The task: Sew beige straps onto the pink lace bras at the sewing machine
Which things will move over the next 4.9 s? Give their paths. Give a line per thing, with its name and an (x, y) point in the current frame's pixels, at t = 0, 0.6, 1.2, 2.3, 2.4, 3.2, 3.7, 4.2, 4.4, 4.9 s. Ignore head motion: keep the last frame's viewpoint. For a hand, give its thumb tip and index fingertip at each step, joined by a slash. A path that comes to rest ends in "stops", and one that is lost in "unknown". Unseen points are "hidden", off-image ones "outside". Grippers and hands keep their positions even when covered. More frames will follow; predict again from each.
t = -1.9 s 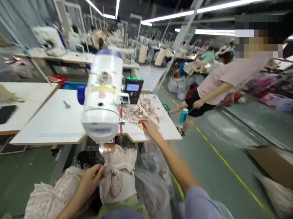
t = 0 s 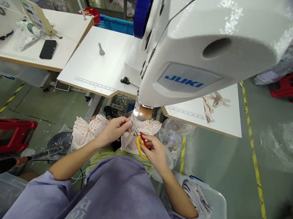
pink lace bra: (137, 135) (139, 139) (146, 140) (152, 125) (152, 125) (152, 123) (156, 123) (155, 124) (152, 125) (145, 135)
red and yellow scissors: (141, 142) (182, 108) (191, 101) stops
left hand: (131, 122)/(129, 130) (122, 121)/(127, 121) (149, 131)/(141, 137) (142, 114)/(141, 112) (142, 114)/(141, 112) (138, 114)/(137, 113) (142, 116)/(142, 115) (141, 117)/(142, 116) (138, 116)/(141, 114) (133, 121)/(137, 121)
right hand: (141, 144)/(142, 137) (181, 108)/(182, 106) unknown

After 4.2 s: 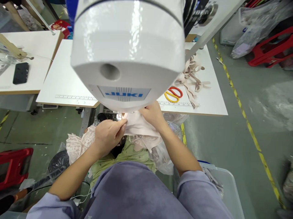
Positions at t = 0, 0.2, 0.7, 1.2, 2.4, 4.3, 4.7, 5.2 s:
pink lace bra: (140, 128) (137, 129) (132, 141) (130, 141) (128, 142) hidden (131, 153) (122, 165)
beige strap: hidden hidden hidden hidden hidden (191, 98) (185, 120) (142, 136)
left hand: (124, 125)/(126, 122) (121, 124)/(124, 122) (117, 131)/(122, 129) (125, 143)/(123, 144) (121, 145)/(121, 143) unknown
right hand: (135, 103)/(134, 104) (137, 105)/(136, 106) (137, 119)/(135, 122) (131, 156)/(129, 155) (130, 158)/(126, 160) (196, 101)/(197, 99) (193, 123)/(187, 120) (162, 115)/(164, 119)

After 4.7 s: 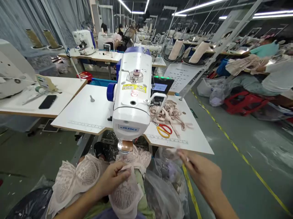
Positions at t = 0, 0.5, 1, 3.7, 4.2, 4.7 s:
pink lace bra: (129, 179) (120, 192) (126, 183) (131, 164) (131, 164) (131, 160)
beige strap: (173, 153) (140, 163) (131, 175) (135, 151) (135, 150) hidden
left hand: (130, 172)/(126, 178) (127, 183)/(117, 189) (130, 176)/(122, 185) (128, 149)/(133, 145) (128, 149)/(133, 145) (122, 151)/(127, 148)
right hand: (179, 156)/(176, 153) (156, 146)/(158, 151) (128, 165)/(126, 170) (133, 135)/(139, 137) unknown

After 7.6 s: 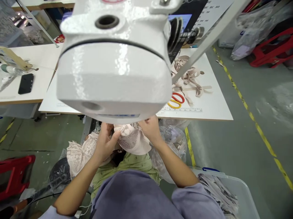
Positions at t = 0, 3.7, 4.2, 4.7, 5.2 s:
pink lace bra: (132, 139) (125, 157) (112, 182) (126, 170) (121, 149)
beige strap: hidden (117, 147) (113, 169) (127, 167) (119, 150)
left hand: (119, 130)/(116, 119) (117, 159)/(126, 155) (97, 170)/(98, 169) (119, 168)/(118, 165) (122, 156)/(124, 145)
right hand: (137, 114)/(137, 112) (116, 156)/(119, 155) (126, 173)/(129, 168) (134, 173)/(132, 169) (127, 157)/(124, 154)

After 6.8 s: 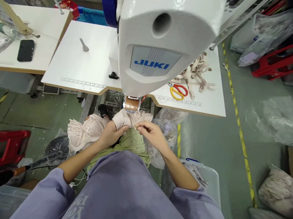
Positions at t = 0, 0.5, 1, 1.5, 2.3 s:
pink lace bra: (130, 119) (132, 121) (133, 120) (132, 121) (122, 111)
beige strap: (130, 123) (132, 124) (134, 124) (134, 121) (128, 106)
left hand: (129, 126)/(127, 130) (132, 130)/(131, 132) (134, 128)/(131, 132) (136, 123)/(133, 126) unknown
right hand: (138, 128)/(135, 128) (139, 131)/(139, 129) (136, 129)/(135, 130) (135, 125)/(134, 126) (139, 107)/(141, 110)

